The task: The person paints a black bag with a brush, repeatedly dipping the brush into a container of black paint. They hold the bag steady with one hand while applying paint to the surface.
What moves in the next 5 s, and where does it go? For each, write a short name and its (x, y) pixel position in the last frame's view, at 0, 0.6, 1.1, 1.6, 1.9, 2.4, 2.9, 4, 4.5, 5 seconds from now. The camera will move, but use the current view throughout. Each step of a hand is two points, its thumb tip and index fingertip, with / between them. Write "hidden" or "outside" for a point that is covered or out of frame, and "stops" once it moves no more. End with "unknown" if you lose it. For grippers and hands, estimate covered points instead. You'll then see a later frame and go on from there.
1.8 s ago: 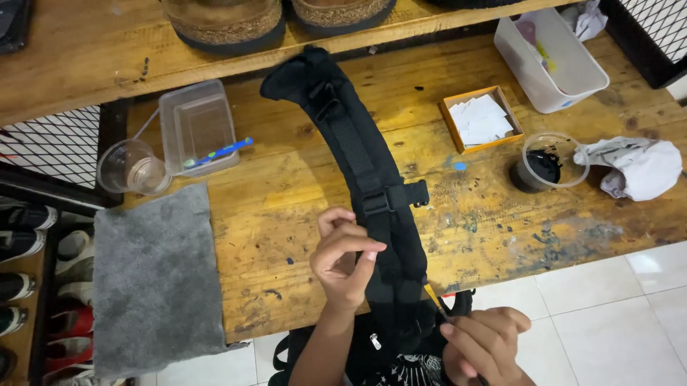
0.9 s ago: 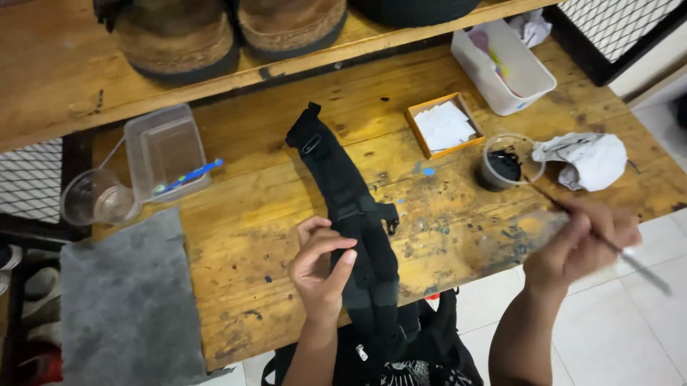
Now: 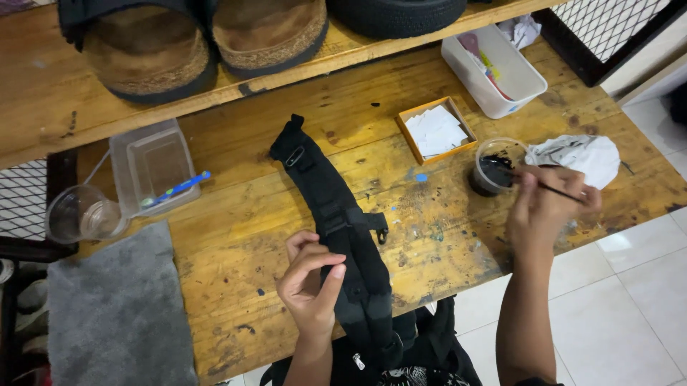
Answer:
black bag with padded strap: (363, 281) (352, 281) (350, 282) (349, 281) (350, 283) (352, 283) (352, 283) (350, 284) (349, 285) (352, 279)
thin paintbrush with gold ferrule: (545, 187) (407, 349) (407, 352) (405, 349) (403, 347) (408, 354) (407, 350) (407, 347) (609, 290) (541, 180)
left hand: (342, 262)/(344, 261) (326, 266)/(325, 264) (324, 267)/(324, 267) (324, 269)/(323, 269) (326, 269)/(324, 270) (325, 271)/(324, 272) (321, 272)/(317, 274) (320, 274)/(313, 275) (320, 273)/(313, 274) (322, 268)/(314, 271)
right hand: (533, 176)/(517, 171) (414, 356)/(411, 362) (413, 358)/(408, 365) (417, 359)/(406, 362) (417, 368)/(403, 357) (434, 362)/(413, 366) (433, 353)/(417, 359) (467, 361)/(459, 379) (580, 258)/(549, 241) (530, 173)/(512, 174)

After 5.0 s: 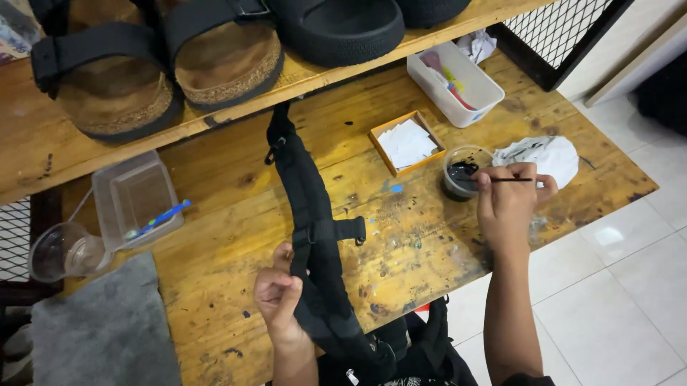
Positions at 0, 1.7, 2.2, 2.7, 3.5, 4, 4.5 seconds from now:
thin paintbrush with gold ferrule: (498, 179) (385, 353) (396, 345) (388, 349) (382, 349) (382, 350) (555, 302)
left hand: (298, 280)/(290, 283) (292, 287)/(279, 294) (292, 287)/(279, 294) (291, 289)/(278, 296) (291, 290)/(278, 297) (291, 287)/(280, 296) (296, 276)/(291, 292)
right hand: (487, 173)/(473, 175) (418, 362)/(397, 360) (468, 330)/(455, 343) (426, 374)/(395, 353) (431, 367)/(403, 353) (423, 360)/(396, 358) (530, 267)/(528, 250)

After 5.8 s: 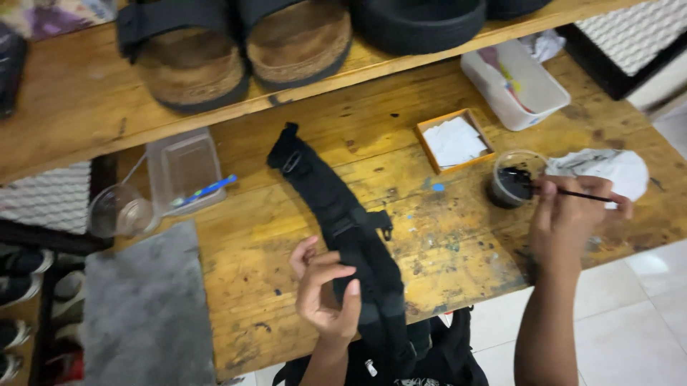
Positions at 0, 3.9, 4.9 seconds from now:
thin paintbrush with gold ferrule: (569, 193) (611, 306) (553, 192)
left hand: (354, 277)/(353, 273) (372, 273)/(366, 269) (357, 279)/(368, 264)
right hand: (549, 186)/(537, 181) (589, 269)/(589, 269) (544, 183)/(528, 185)

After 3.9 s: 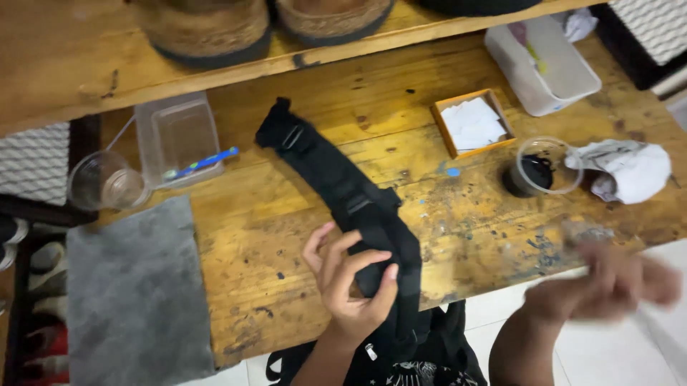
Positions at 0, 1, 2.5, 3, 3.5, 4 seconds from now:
thin paintbrush with gold ferrule: (628, 302) (576, 183) (441, 307) (441, 307) (443, 316) (613, 312)
left hand: (391, 262)/(385, 257) (377, 269)/(386, 252) stops
right hand: (609, 264)/(607, 264) (569, 173)/(549, 174) (559, 344)/(541, 345) (557, 348)/(540, 351) (555, 353)/(539, 358) (593, 277)/(606, 280)

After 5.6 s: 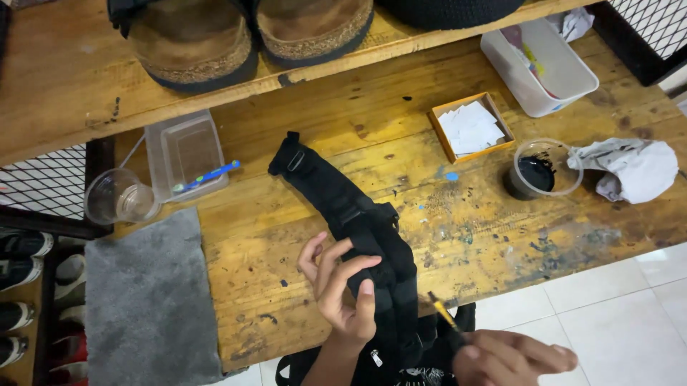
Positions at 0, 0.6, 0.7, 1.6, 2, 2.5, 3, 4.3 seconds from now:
thin paintbrush with gold ferrule: (462, 333) (443, 332) (440, 324) (439, 319) (444, 331) (438, 324) (443, 321) (453, 324)
right hand: (571, 360)/(570, 365) (555, 369)/(543, 369) (550, 359)/(549, 365) (552, 352)/(549, 357) (561, 363)/(549, 367) (548, 357)/(536, 364) (557, 356)/(556, 362) (564, 348)/(564, 359)

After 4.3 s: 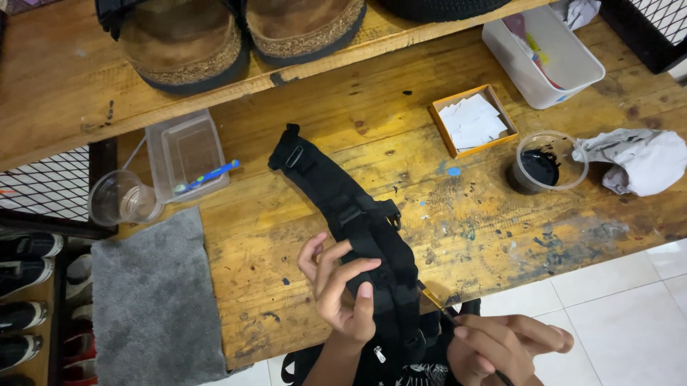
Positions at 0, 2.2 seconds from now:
thin paintbrush with gold ferrule: (453, 321) (616, 227)
left hand: (365, 281)/(378, 264) (354, 270)/(363, 258)
right hand: (567, 345)/(565, 356) (601, 203)/(578, 199)

